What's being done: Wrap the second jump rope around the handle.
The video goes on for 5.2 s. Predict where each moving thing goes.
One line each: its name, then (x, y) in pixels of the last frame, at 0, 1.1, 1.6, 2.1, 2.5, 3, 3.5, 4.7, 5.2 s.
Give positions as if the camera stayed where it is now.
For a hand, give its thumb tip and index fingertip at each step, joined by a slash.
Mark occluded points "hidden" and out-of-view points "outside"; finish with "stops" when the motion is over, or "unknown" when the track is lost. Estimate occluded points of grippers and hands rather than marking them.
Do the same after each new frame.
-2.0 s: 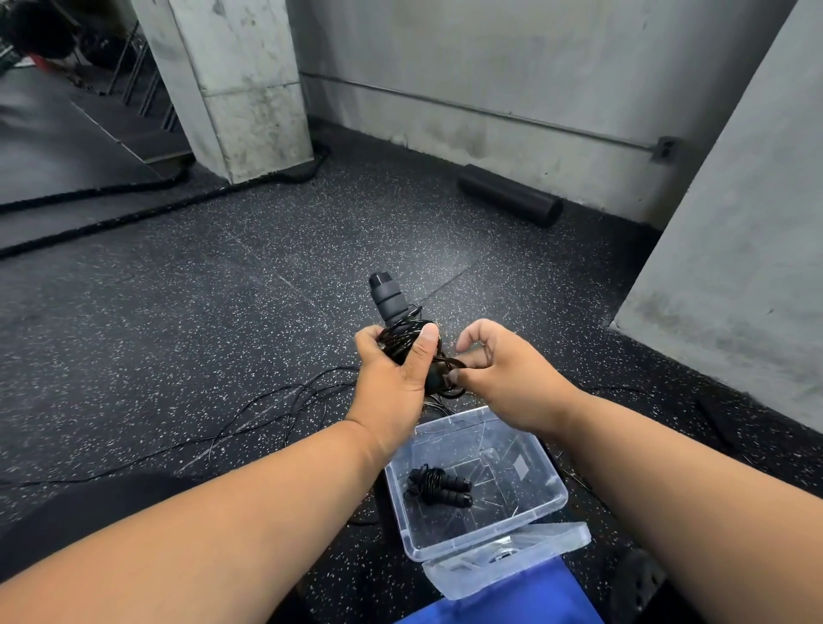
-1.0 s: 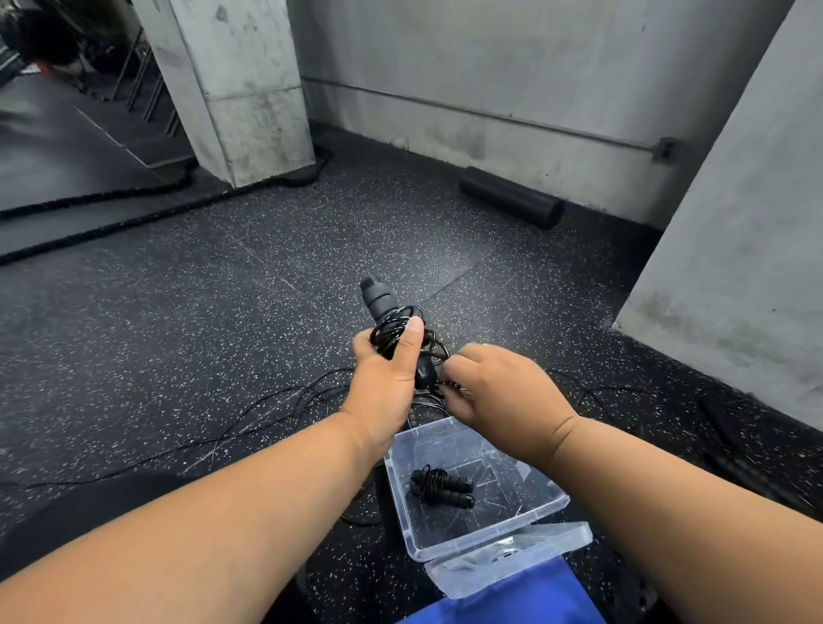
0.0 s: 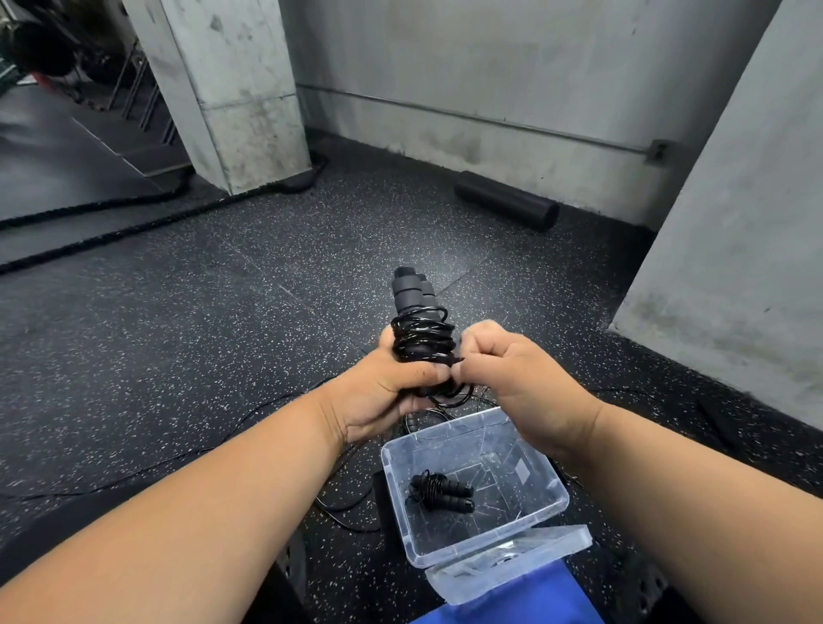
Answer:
black jump rope with foam handles: (422, 335) (450, 368) (443, 368) (450, 375) (440, 374) (447, 388) (449, 394) (450, 386) (448, 403)
left hand: (451, 382)/(436, 341) (484, 395)/(482, 368) (477, 389)/(471, 363) (478, 408)/(476, 380) (468, 402)/(460, 391) (478, 421)/(462, 393) (485, 428)/(471, 408) (448, 367)/(465, 378) (454, 342)/(486, 390)
right hand: (447, 370)/(473, 376) (454, 352)/(458, 357) (469, 352)/(457, 360) (481, 357)/(488, 370) (457, 380)/(477, 383) (473, 391)/(466, 386) (477, 401)/(473, 402) (484, 375)/(492, 384) (475, 391)/(495, 389)

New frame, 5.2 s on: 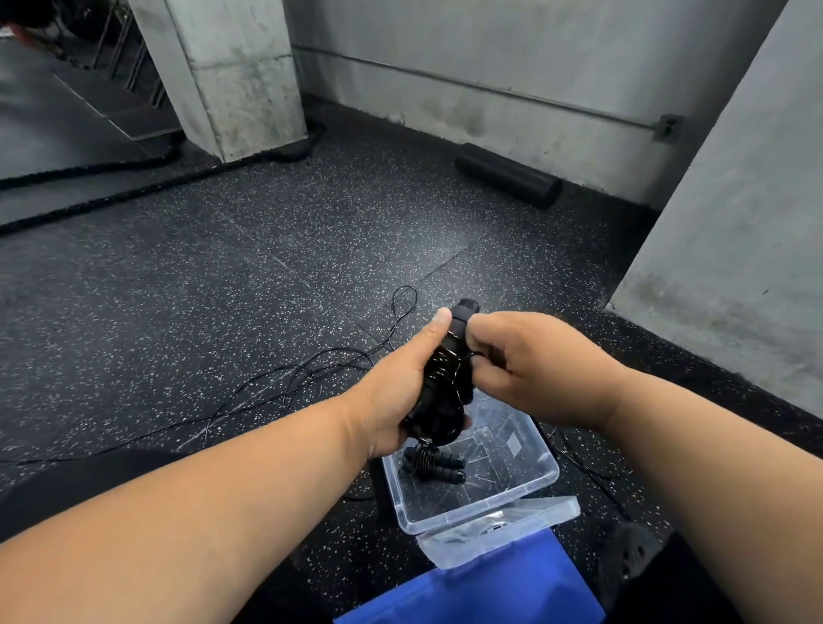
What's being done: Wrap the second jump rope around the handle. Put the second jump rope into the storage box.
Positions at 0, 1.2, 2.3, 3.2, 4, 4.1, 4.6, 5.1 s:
black jump rope with foam handles: (445, 373) (434, 379) (450, 420) (441, 492) (437, 497) stops
left hand: (452, 312)/(484, 361) (441, 326)/(464, 369) (422, 323)/(406, 344) (416, 364)/(396, 371) (416, 365)/(396, 370) (416, 364)/(397, 372) (421, 363)/(401, 369) (424, 366)/(406, 371)
right hand: (473, 362)/(493, 360) (459, 352)/(456, 350) (445, 396)/(458, 405) (455, 458)/(459, 469) (462, 459)/(462, 461) (464, 458)/(462, 465) (447, 371)/(443, 380) (492, 390)/(494, 397)

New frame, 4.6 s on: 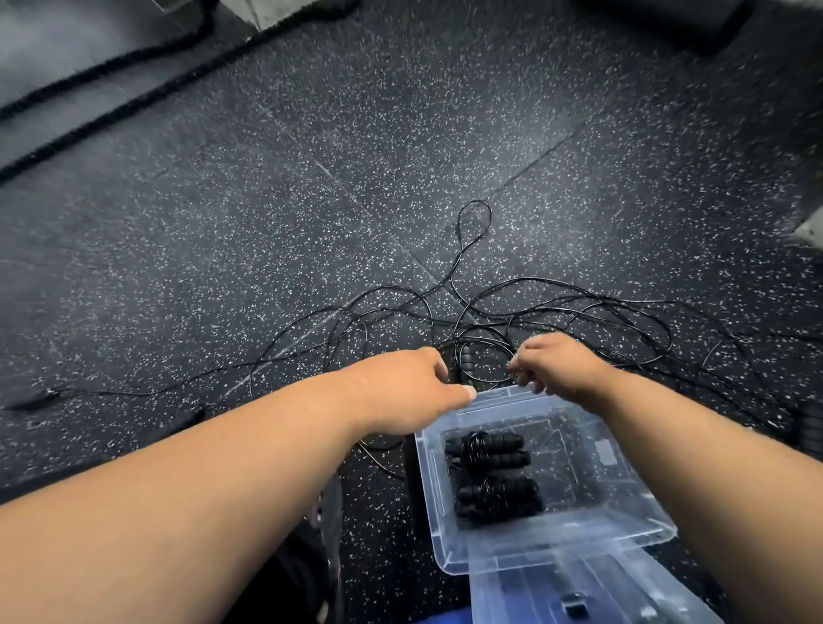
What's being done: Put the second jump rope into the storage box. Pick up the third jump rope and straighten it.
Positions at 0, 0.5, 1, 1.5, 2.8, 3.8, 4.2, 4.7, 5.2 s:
black jump rope with foam handles: (566, 328) (566, 328) (574, 339) (491, 308) hidden outside outside outside outside
left hand: (477, 387)/(448, 380) (484, 381)/(458, 375) (492, 372)/(465, 369) (493, 375)/(439, 292) (555, 385)/(591, 380) (577, 596)/(535, 588) (619, 587)/(602, 502) (614, 517)/(547, 570) unknown
right hand: (522, 364)/(516, 378) (589, 375)/(591, 388) (566, 348)/(575, 360) (470, 285)/(497, 315) unknown

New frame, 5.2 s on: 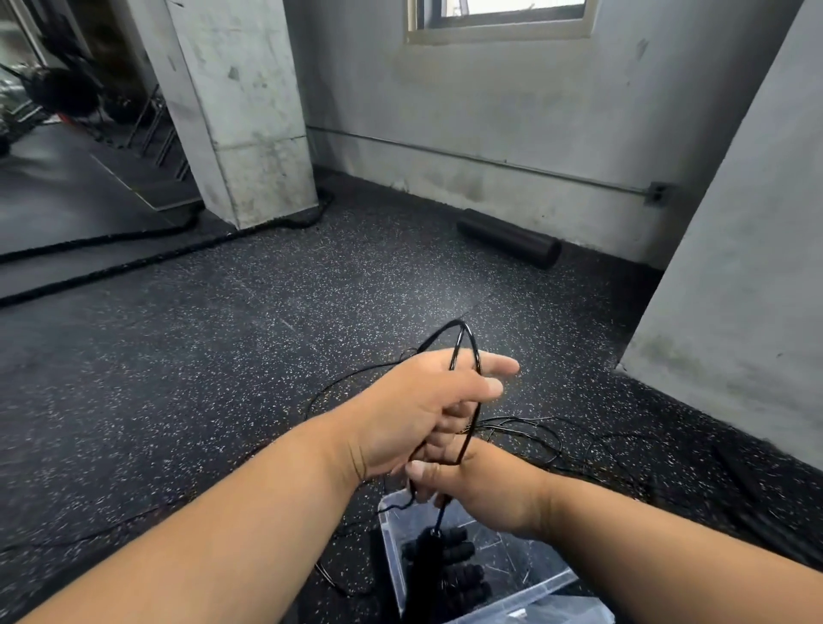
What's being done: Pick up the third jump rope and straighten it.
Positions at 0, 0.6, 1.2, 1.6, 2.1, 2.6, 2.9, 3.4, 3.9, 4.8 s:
black jump rope with foam handles: (447, 476) (462, 465) (462, 456) (440, 467) (457, 430) (471, 444) (449, 475) (472, 450) (476, 464) (449, 454)
left hand: (490, 389)/(520, 372) (427, 408)/(436, 373) (398, 309)/(425, 334) (365, 301)/(394, 305) (423, 398)/(426, 411) (400, 325)/(427, 348) (388, 290)/(421, 294) (434, 486)/(426, 501) (468, 411)/(450, 441) (437, 377)/(399, 367)
right hand: (408, 461)/(392, 465) (434, 387)/(425, 416) (410, 443)/(402, 401) (410, 428)/(395, 453) (467, 334)/(454, 362) (425, 437)/(417, 395) (422, 415)/(409, 453) (496, 307)/(464, 338) (487, 363)/(455, 348) (436, 455)/(429, 447)

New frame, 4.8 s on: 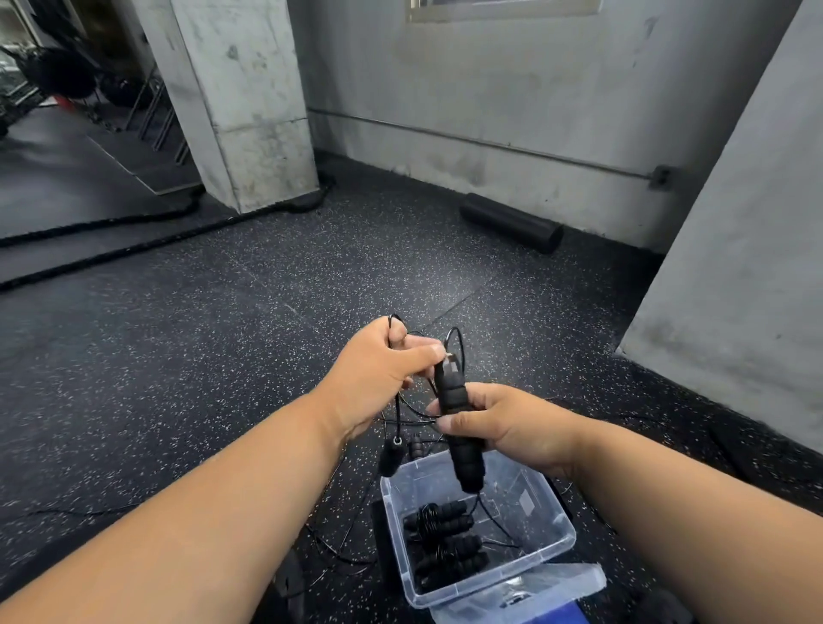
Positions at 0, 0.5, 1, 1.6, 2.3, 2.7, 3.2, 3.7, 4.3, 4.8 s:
black jump rope with foam handles: (450, 422) (415, 463) (420, 453) (455, 401) (464, 404) (476, 411) (459, 431) (463, 401) (414, 298) (370, 246)
left hand: (439, 348)/(402, 339) (392, 277)/(388, 306) (392, 295)/(393, 312) (462, 421)/(463, 438) (480, 426)/(474, 423) (453, 445)/(438, 414) (468, 482)/(462, 470) (461, 451)/(442, 426) (444, 350)/(428, 337) (406, 309)/(388, 286)
right hand: (437, 423)/(430, 416) (408, 487)/(393, 440) (388, 433)/(395, 423) (448, 347)/(443, 364) (493, 328)/(436, 368) (445, 401)/(454, 402) (469, 423)/(464, 419) (490, 411)/(476, 376) (433, 406)/(453, 325) (421, 355)/(442, 371)

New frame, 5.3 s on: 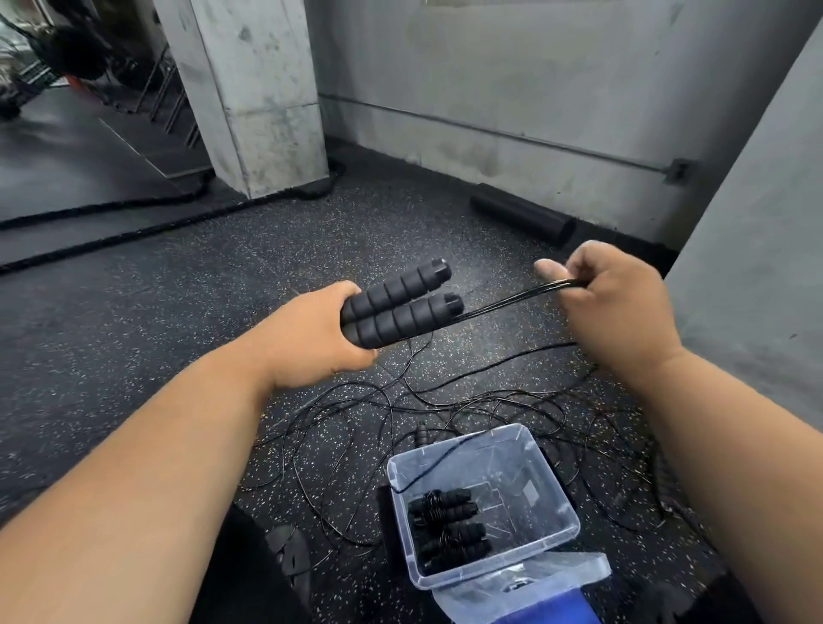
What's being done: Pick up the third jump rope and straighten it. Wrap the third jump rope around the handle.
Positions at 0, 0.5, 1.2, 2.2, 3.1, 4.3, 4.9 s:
black jump rope with foam handles: (392, 309) (389, 328) (283, 274) (317, 245) (405, 294) (414, 291) (430, 396)
left hand: (376, 356)/(365, 320) (350, 365)/(338, 334) (273, 325)/(248, 301) (344, 290)/(322, 275) (414, 357)/(412, 322) (440, 354)/(423, 328) (400, 425)/(395, 396)
right hand: (537, 263)/(577, 291) (537, 288)/(560, 314) (545, 340)/(568, 363) (533, 379)/(513, 369) (419, 406)/(441, 317) (407, 423)/(422, 458) (451, 419)/(468, 425)

